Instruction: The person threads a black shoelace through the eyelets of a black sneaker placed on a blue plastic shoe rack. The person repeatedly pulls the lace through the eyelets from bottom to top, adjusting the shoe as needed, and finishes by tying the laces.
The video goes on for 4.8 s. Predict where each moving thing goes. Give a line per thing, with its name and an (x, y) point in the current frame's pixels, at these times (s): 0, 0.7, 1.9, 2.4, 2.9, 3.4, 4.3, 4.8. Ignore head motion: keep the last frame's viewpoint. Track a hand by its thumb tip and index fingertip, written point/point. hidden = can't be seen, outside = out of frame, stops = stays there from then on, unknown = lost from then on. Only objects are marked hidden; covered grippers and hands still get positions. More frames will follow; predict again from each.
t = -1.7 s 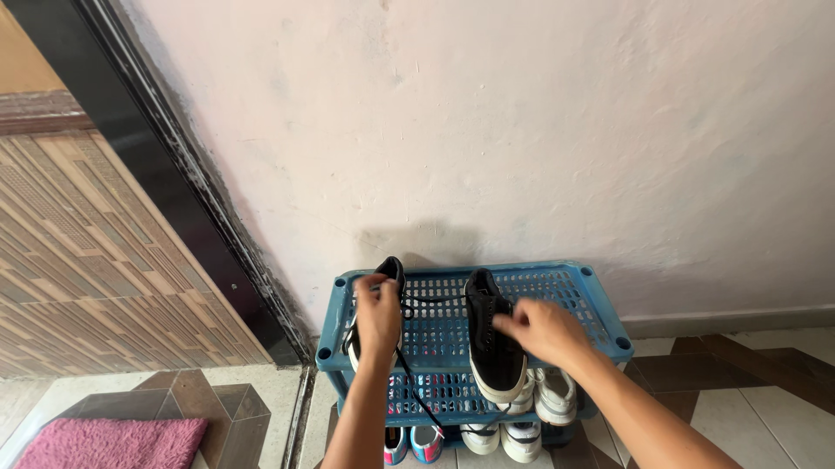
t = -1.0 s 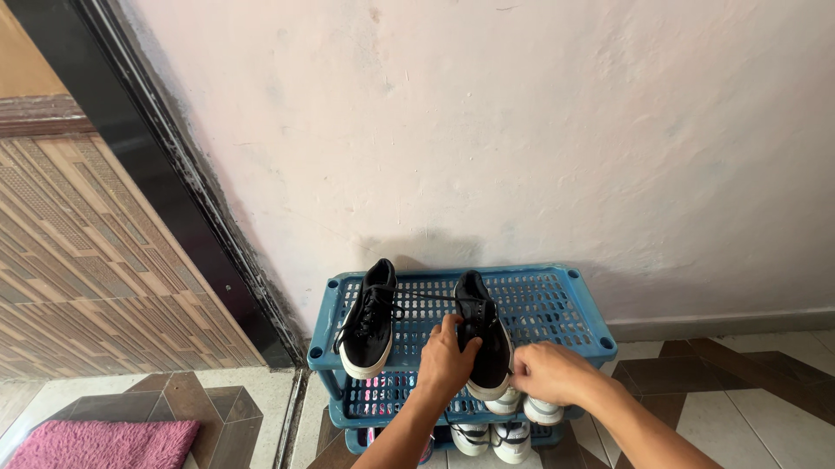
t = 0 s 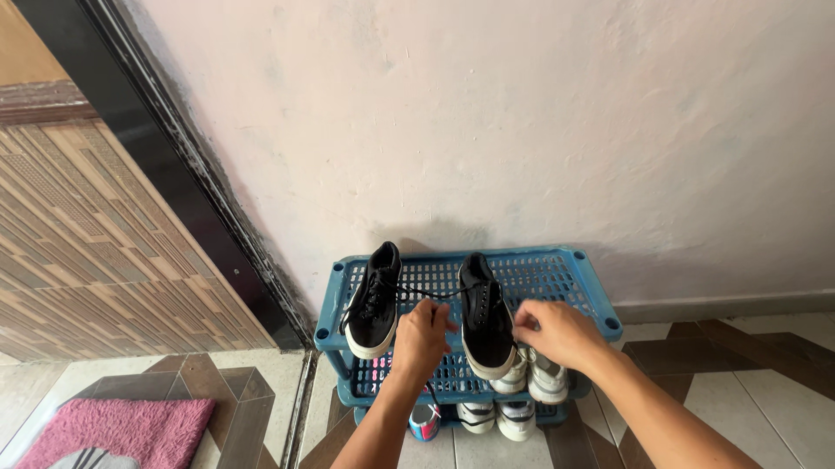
black shoelace: (436, 365) (460, 329) (460, 328) (462, 334) (463, 332) (461, 327) (468, 327) (469, 326)
left hand: (446, 308)/(446, 319) (465, 307)/(460, 318) (439, 289)/(446, 284) (457, 305)/(455, 318) (461, 299)/(469, 306) (462, 312)/(459, 309) (464, 320)/(456, 322) (467, 322)/(459, 322)
right hand: (514, 332)/(521, 328) (488, 330)/(492, 322) (476, 319)/(478, 327) (476, 319)/(475, 326) (470, 326)/(470, 335) (491, 319)/(491, 316) (485, 328)/(479, 313) (478, 327)/(478, 314)

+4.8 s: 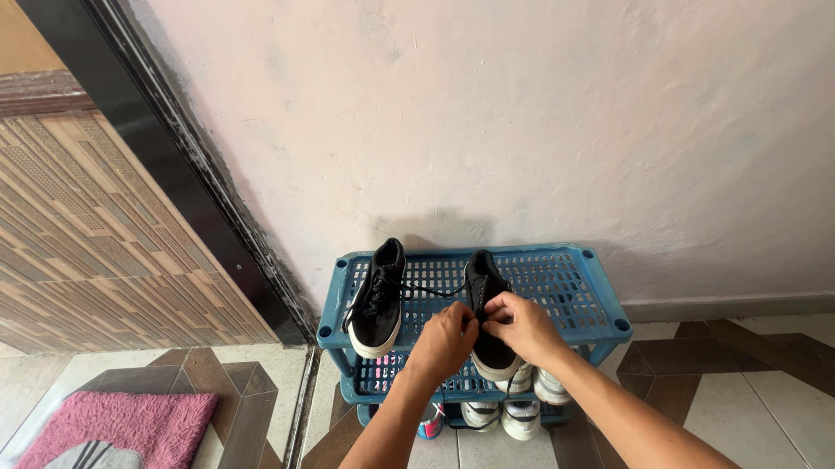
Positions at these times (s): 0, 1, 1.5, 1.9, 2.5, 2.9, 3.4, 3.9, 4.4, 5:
black sneaker with white sole: (489, 314) (489, 317) (489, 316) (493, 316) (490, 314) (490, 314) (492, 314) (491, 317) (492, 320) (510, 317)
black shoelace: (476, 326) (496, 319) (487, 321) (501, 322) (502, 318) (502, 320) (510, 318) (578, 305) (518, 339) (587, 284)
left hand: (475, 321)/(466, 321) (492, 326)/(492, 307) (482, 311)/(479, 307) (487, 313)/(484, 312) (488, 315)/(485, 313) (491, 321)/(485, 315) (496, 317)/(492, 313) (470, 328)/(459, 302) (471, 355)/(462, 342) (488, 347)/(501, 343)
right hand: (485, 327)/(486, 313) (505, 306)/(506, 298) (489, 327)/(502, 318) (505, 319)/(506, 316) (507, 317)/(506, 318) (507, 317)/(503, 316) (519, 316)/(513, 315) (678, 233)/(682, 234) (523, 327)/(530, 327) (642, 250)/(636, 261)

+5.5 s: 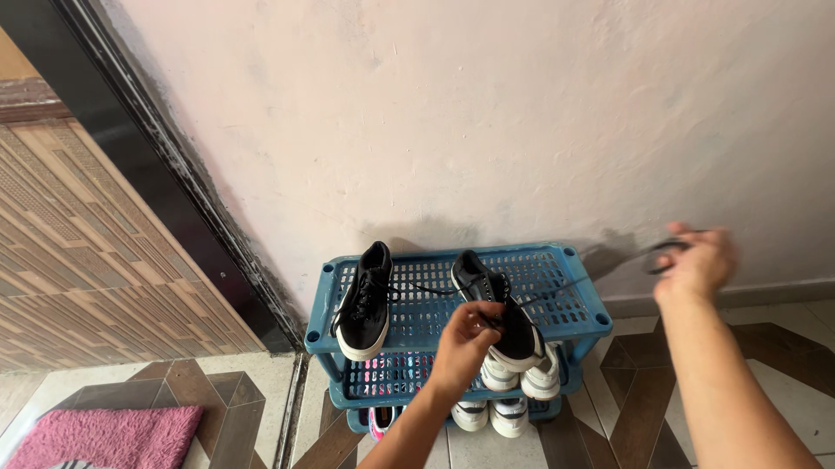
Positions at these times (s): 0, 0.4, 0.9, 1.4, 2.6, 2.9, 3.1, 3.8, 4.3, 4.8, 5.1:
black sneaker with white sole: (496, 310) (493, 309) (495, 309) (497, 315) (491, 311) (491, 311) (491, 311) (481, 314) stops
black shoelace: (587, 278) (613, 284) (578, 316) (535, 295) (562, 294) stops
left hand: (499, 336)/(499, 309) (518, 355)/(481, 312) (500, 344)/(472, 310) (470, 289)/(486, 299) (475, 316)/(471, 312) (479, 320)/(476, 316) (477, 319)/(473, 317) (465, 318)/(460, 312) (479, 312)/(474, 291) (478, 306)/(475, 302) (472, 300)/(468, 300)
right hand: (710, 236)/(707, 231) (814, 222)/(797, 227) (683, 219)/(694, 223) (497, 283)/(499, 279) (496, 314)/(493, 306) (494, 313)/(492, 306) (492, 313)/(490, 307) (480, 315)/(470, 309) (490, 312)/(485, 301) stops

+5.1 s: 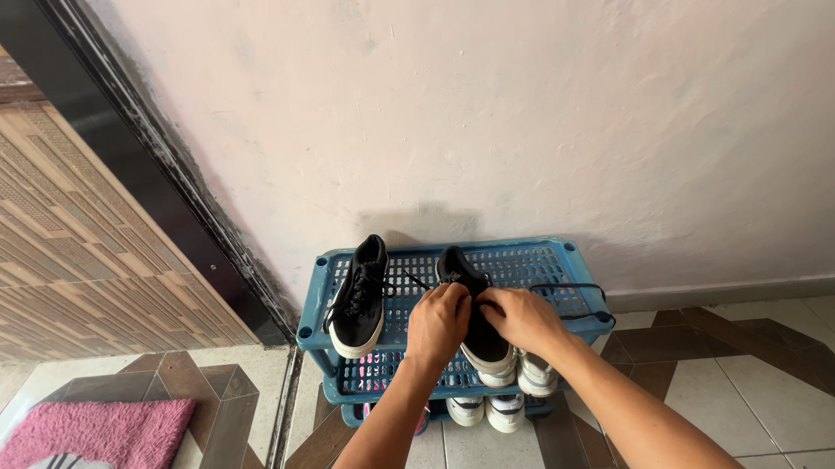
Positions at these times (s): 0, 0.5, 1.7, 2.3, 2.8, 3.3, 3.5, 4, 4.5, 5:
black shoelace: (558, 287) (554, 285) (553, 285) (554, 285) (512, 279) (583, 279) (589, 285) (485, 293) (472, 296) (470, 298)
left hand: (468, 298)/(464, 297) (470, 299)/(467, 297) (475, 300)/(475, 299) (479, 303)/(478, 300) (465, 296)/(469, 285) (437, 287)/(450, 275) (436, 281)/(441, 268) (470, 284)/(477, 275) (447, 281)/(451, 274) (451, 289)/(449, 290)
right hand: (483, 307)/(483, 298) (498, 297)/(501, 288) (491, 293)/(490, 296) (489, 305)/(489, 303) (543, 252)/(539, 255) (734, 237)/(715, 231) (688, 203)/(685, 201) (479, 272)/(481, 266) (476, 304)/(473, 298) (475, 303)/(468, 300)

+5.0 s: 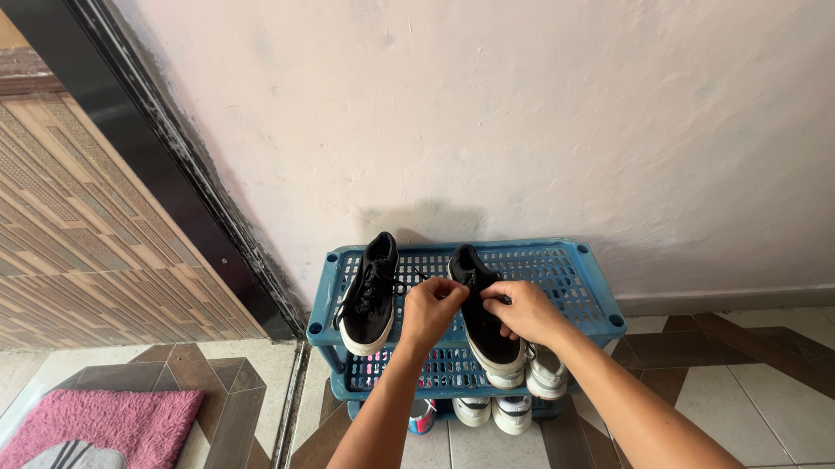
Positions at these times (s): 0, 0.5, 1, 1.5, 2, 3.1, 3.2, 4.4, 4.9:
black shoelace: (480, 300) (479, 302) (481, 299) (490, 294) (495, 299) (498, 299) (507, 302) (489, 292) (482, 296)
left hand: (461, 290)/(459, 291) (465, 303)/(464, 296) (470, 299)/(468, 283) (477, 292)/(474, 282) (484, 292)/(484, 289) (486, 299)/(484, 295) (487, 298)/(484, 294) (473, 273)/(477, 274) (468, 295)/(464, 287)
right hand: (485, 304)/(478, 301) (485, 304)/(478, 297) (482, 301)/(485, 296) (489, 290)/(491, 290) (494, 292)/(499, 302) (500, 294)/(499, 295) (507, 287)/(506, 288) (483, 279)/(483, 273) (490, 294)/(487, 286)

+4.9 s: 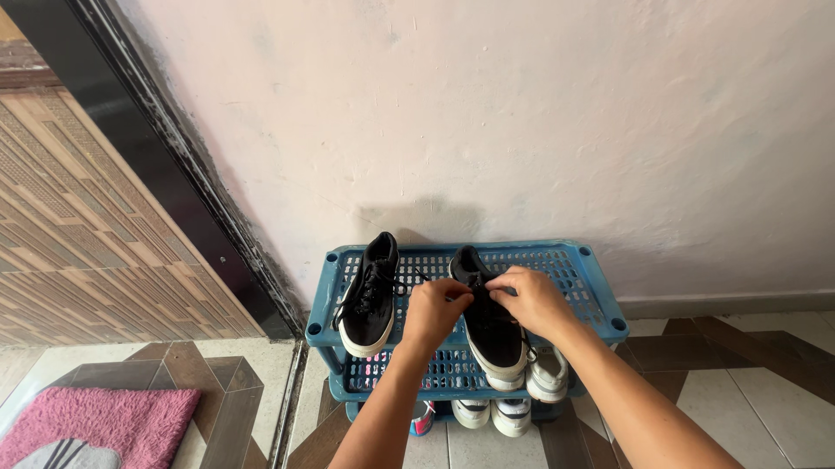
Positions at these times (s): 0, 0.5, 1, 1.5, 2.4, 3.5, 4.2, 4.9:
black shoelace: (484, 297) (484, 295) (484, 295) (502, 299) (502, 295) (538, 288) (511, 309) (495, 304)
left hand: (470, 296)/(467, 288) (472, 295)/(471, 288) (474, 298)/(474, 276) (485, 286)/(482, 280) (486, 288)/(483, 290) (483, 295)/(484, 286) (468, 301)/(472, 293) (479, 312)/(472, 296)
right hand: (492, 295)/(489, 287) (485, 297)/(480, 286) (485, 290)/(488, 287) (501, 269)/(502, 267) (498, 286)/(494, 291) (589, 243)/(605, 231) (510, 316)/(515, 312) (495, 308)/(497, 300)

